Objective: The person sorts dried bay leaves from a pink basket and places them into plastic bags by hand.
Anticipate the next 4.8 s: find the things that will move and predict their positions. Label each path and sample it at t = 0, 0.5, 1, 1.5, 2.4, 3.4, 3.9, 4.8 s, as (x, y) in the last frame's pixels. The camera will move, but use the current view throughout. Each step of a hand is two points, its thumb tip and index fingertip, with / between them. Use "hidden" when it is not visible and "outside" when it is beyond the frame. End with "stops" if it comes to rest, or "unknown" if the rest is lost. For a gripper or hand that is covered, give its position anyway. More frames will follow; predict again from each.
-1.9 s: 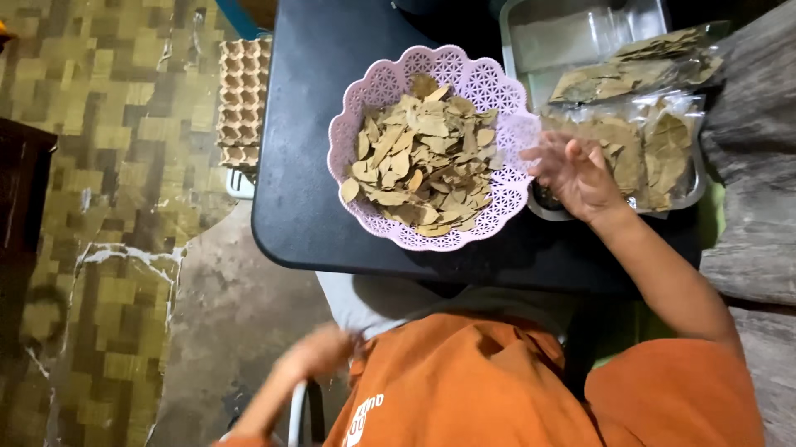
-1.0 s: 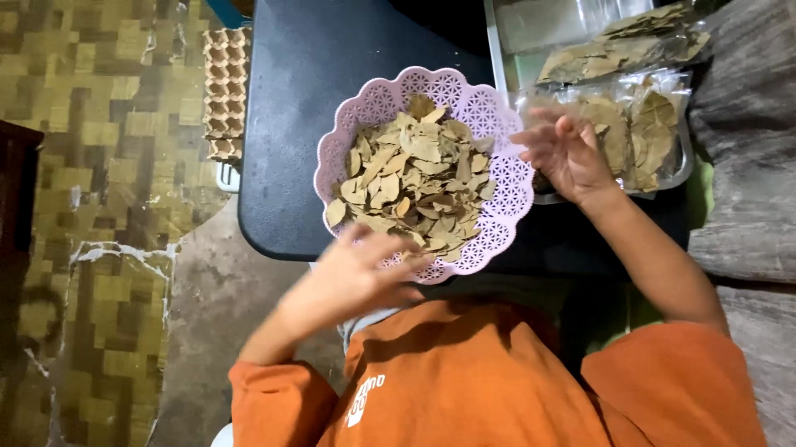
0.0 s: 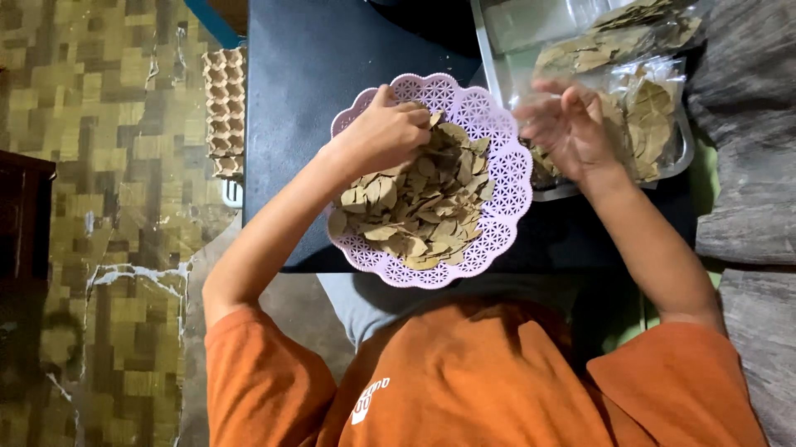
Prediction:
small clear plastic bag: (522, 102) (520, 96) (519, 97) (517, 107) (520, 111) (511, 130) (513, 127) (502, 131)
broad dried bay leaf: hidden (443, 100) (446, 65) (501, 105) (515, 102) (522, 132) (527, 129) (518, 132)
left hand: (418, 141)/(416, 145) (431, 98)/(427, 104) (433, 66)/(422, 50) (483, 89)/(488, 81) (488, 102)/(481, 80) (492, 143)/(505, 122) (463, 131)/(475, 115) (426, 182)/(433, 174)
right hand: (564, 98)/(537, 88) (561, 99)/(538, 88) (559, 106)/(540, 87) (547, 118)/(537, 96) (554, 112)/(547, 93) (542, 116)/(536, 103) (547, 108)/(538, 98) (533, 110)/(522, 101)

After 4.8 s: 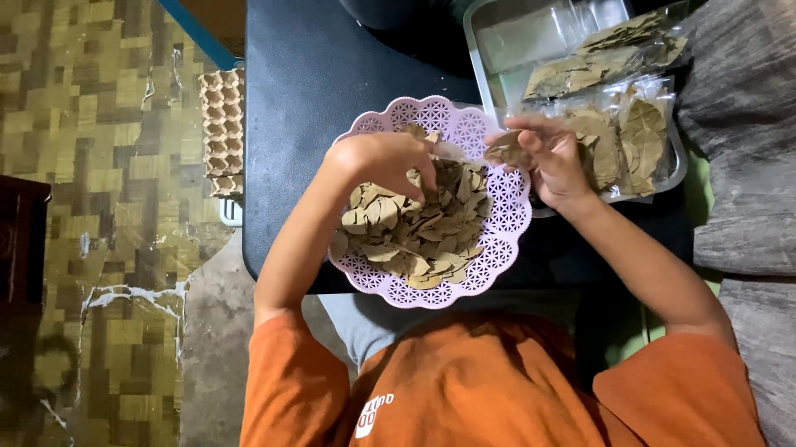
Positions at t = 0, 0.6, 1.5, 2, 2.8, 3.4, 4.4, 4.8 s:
small olive bay leaf: hidden hidden (450, 122) (500, 135) (504, 150) hidden hidden hidden
left hand: (422, 199)/(429, 191) (413, 193)/(427, 187) (435, 130)/(431, 119) (483, 136)/(449, 127) (483, 170)/(499, 119) (490, 155)/(484, 146) (454, 148)/(446, 135) (390, 161)/(402, 141)
right hand: (524, 129)/(513, 119) (523, 127)/(511, 118) (524, 135)/(514, 122) (521, 146)/(517, 136) (514, 139)/(520, 141) (516, 146)/(511, 139) (523, 139)/(509, 129) (526, 134)/(506, 126)

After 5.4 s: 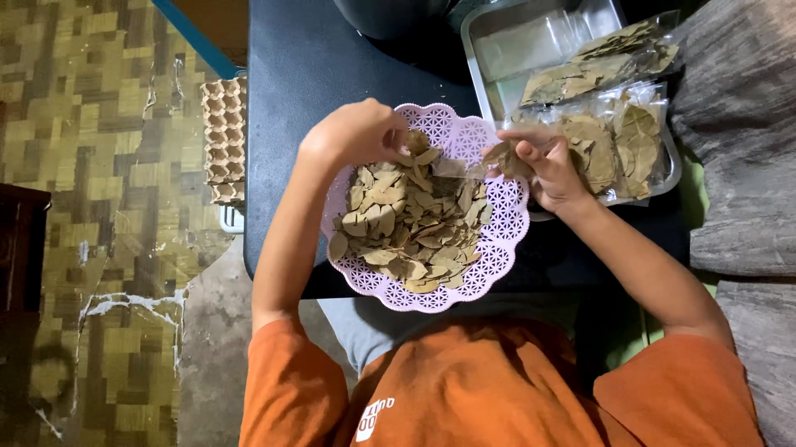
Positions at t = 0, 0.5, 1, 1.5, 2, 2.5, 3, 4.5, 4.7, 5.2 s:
small clear plastic bag: (493, 161) (509, 140) (504, 139) (507, 149) (505, 162) (504, 168) (499, 163) (512, 139) stops
pointed olive bay leaf: hidden (441, 105) (463, 119) (500, 140) (506, 154) (513, 159) hidden hidden hidden hidden
narrow brown bay leaf: hidden hidden hidden hidden hidden hidden hidden (423, 119) (435, 119) (474, 123)
left hand: (390, 156)/(394, 151) (423, 107)/(422, 100) (456, 127)/(451, 120) (474, 140)/(466, 131) (485, 153)/(474, 127) (502, 165)/(488, 123) (482, 156)/(467, 139) (422, 117)/(413, 109) (420, 109)/(405, 103) (459, 117)/(446, 108)
right hand: (518, 142)/(501, 133) (528, 136)/(515, 121) (528, 140)/(515, 126) (521, 143)/(511, 129) (512, 150)/(507, 145) (503, 168)/(500, 153) (514, 148)/(502, 140) (531, 137)/(513, 123) stops

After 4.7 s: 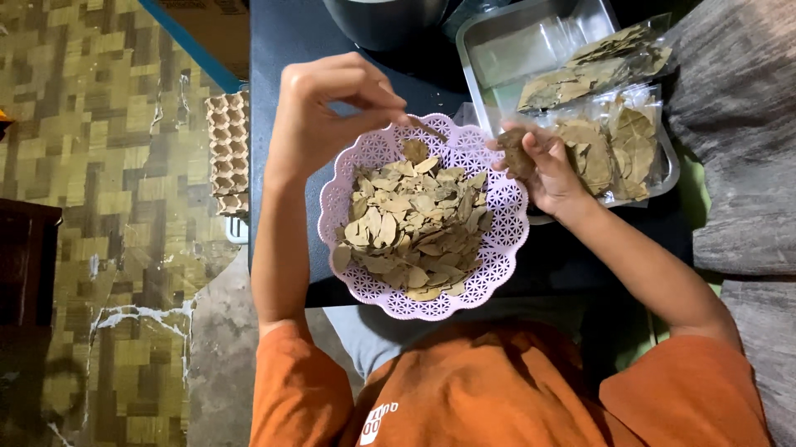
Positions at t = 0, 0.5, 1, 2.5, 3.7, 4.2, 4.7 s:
narrow brown bay leaf: (427, 128) (465, 131) (502, 131) hidden hidden hidden hidden
left hand: (412, 119)/(397, 113) (451, 125)/(438, 117) (466, 134)/(463, 125) (463, 187)/(465, 180) (367, 273)/(374, 253) (410, 209)/(409, 205) (413, 174)/(426, 136)

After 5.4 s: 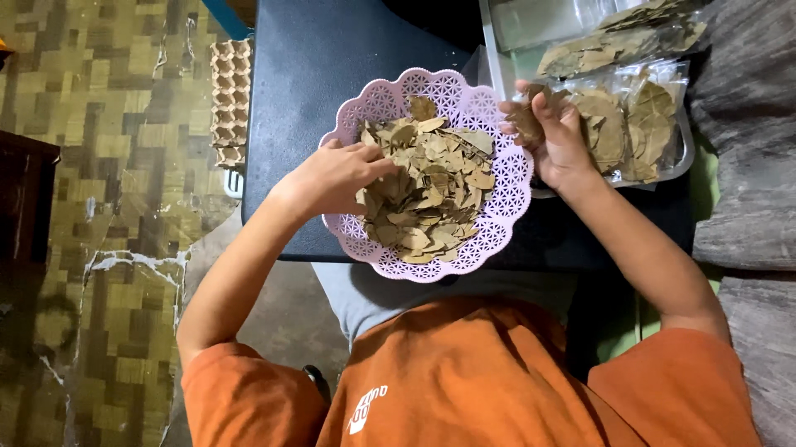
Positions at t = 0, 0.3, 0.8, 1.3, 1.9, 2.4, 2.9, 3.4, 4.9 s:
oval dried bay leaf: hidden hidden hidden hidden hidden (457, 183) (454, 176) (469, 130) (509, 128)
left hand: (366, 210)/(396, 168) (365, 226)/(390, 175) (396, 185)/(407, 165) (437, 181)/(437, 173) (426, 164)/(421, 150) (451, 181)/(445, 171) (441, 184)/(430, 174) (450, 137)/(440, 130) (430, 172)/(431, 167)
right hand: (537, 101)/(524, 89) (537, 101)/(524, 89) (537, 102)/(522, 88) (538, 101)/(522, 88) (541, 92)/(523, 84) (540, 95)/(522, 86) (537, 102)/(521, 88) (528, 122)/(514, 102) (530, 102)/(519, 95)

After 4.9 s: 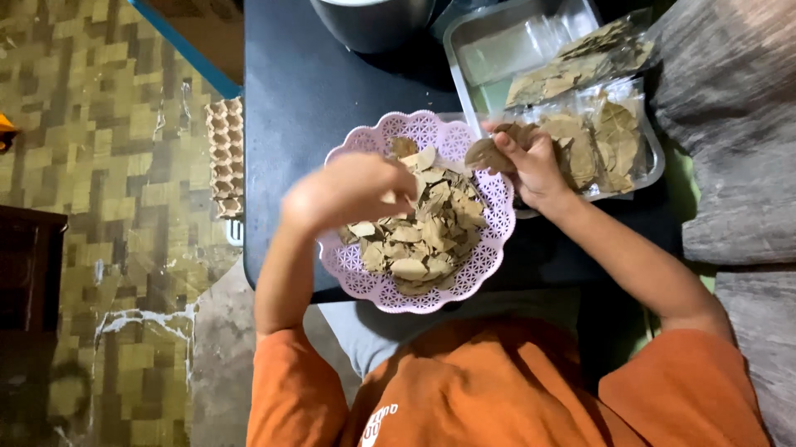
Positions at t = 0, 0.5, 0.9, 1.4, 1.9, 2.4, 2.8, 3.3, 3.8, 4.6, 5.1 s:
long dried bay leaf: hidden hidden hidden hidden hidden (404, 143) (431, 127) (460, 128) (488, 135) hidden hidden
left hand: (412, 205)/(414, 199) (414, 212)/(418, 206) (410, 209)/(417, 212) (403, 225)/(415, 221) (403, 226)/(412, 222) (390, 145)/(393, 136) (425, 126)/(420, 123) (454, 125)/(432, 120) (471, 135)/(446, 133) (460, 143)/(451, 138) (395, 162)/(397, 159)
right hand: (499, 128)/(490, 123) (499, 131)/(487, 125) (498, 131)/(487, 125) (498, 130)/(487, 124) (500, 127)/(489, 121) (503, 123)/(491, 119) (508, 135)/(498, 127) (502, 139)/(493, 132) (496, 144)/(485, 139) (500, 138)/(494, 134) (505, 126)/(493, 121)

